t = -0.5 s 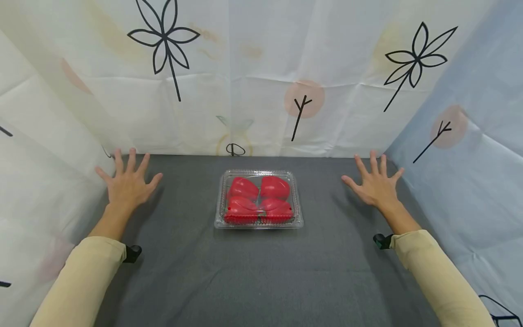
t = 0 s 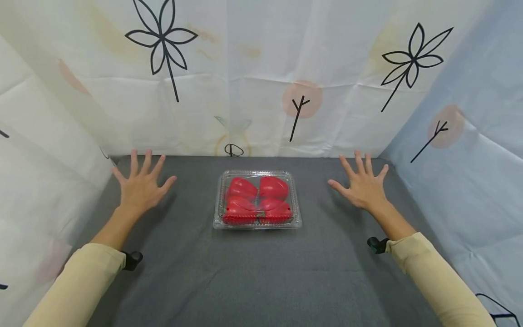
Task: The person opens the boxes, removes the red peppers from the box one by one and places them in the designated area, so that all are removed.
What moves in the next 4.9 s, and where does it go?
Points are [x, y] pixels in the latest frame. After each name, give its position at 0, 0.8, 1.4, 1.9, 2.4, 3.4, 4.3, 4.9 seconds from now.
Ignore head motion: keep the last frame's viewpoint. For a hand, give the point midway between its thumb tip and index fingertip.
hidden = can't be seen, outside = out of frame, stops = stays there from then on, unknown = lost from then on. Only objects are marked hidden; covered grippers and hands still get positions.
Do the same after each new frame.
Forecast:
left hand: [166, 166] [192, 178] [207, 197] [210, 205] [211, 210] [216, 218] [220, 222] [219, 222]
right hand: [336, 168] [303, 184] [279, 212] [269, 223] [258, 227] [236, 231] [233, 230] [232, 230]

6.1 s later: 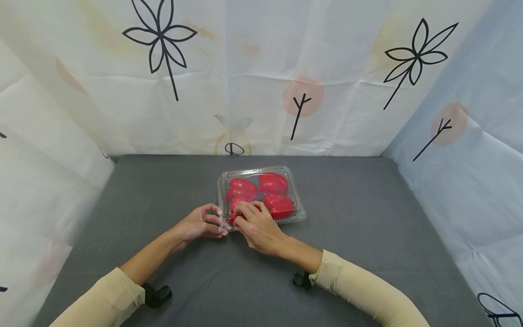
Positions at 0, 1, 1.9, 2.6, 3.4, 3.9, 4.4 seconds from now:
left hand: [220, 223] [215, 209] stops
right hand: [233, 229] [238, 226] [278, 204] [284, 204] [287, 203] stops

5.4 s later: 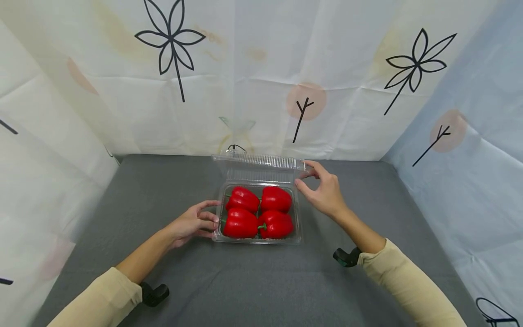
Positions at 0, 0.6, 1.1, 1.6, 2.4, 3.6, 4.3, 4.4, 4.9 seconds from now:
red bell pepper: [276, 224] [276, 224] [276, 224] [276, 224] [276, 224] [276, 224] [276, 224] [276, 224] [281, 234]
left hand: [217, 215] [218, 216] [219, 218] [218, 222] stops
right hand: [299, 172] [301, 158] [298, 155] [297, 162] [295, 172] [287, 204] [281, 225] [280, 227] [276, 234]

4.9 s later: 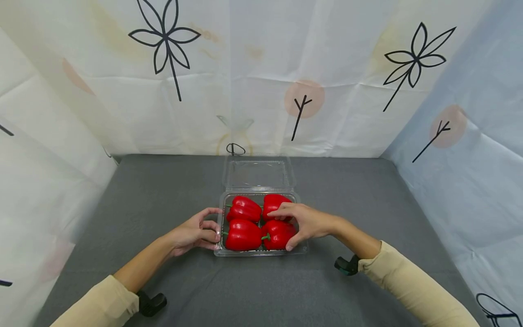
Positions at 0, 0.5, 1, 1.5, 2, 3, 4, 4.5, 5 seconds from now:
red bell pepper: [279, 234] [278, 235] [278, 234] [279, 234] [278, 232] [285, 222] [315, 186] [336, 177] [352, 177]
right hand: [275, 233] [273, 234] [273, 237] [274, 237] [275, 235] [283, 218] [315, 180] [340, 169] [355, 169]

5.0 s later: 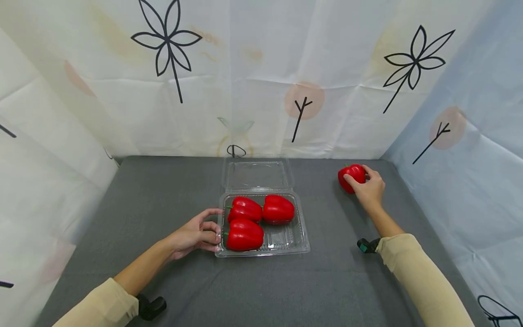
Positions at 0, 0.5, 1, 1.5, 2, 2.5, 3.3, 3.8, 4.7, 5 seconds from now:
red bell pepper: [279, 209] [279, 209] [279, 209] [279, 209] [279, 209] [279, 209] [277, 213] [278, 212] [289, 202] [297, 198]
right hand: [356, 170] [359, 175] [357, 174] [337, 165] [302, 178] [280, 211] [272, 215] [274, 212] [286, 203] [293, 199]

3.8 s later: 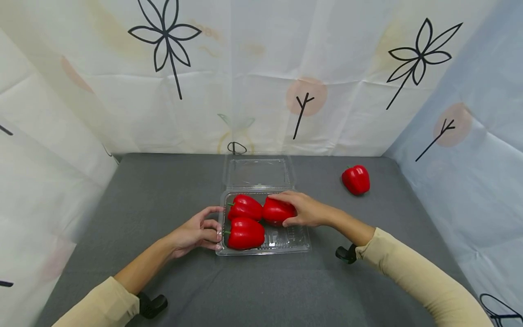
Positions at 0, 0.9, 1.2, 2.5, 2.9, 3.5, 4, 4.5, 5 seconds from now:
red bell pepper: [279, 211] [291, 201] [298, 196] [331, 177] [332, 178] [332, 181] stops
right hand: [275, 211] [288, 202] [295, 198] [330, 177] [331, 177] [331, 180] [327, 172] [278, 194] [249, 229]

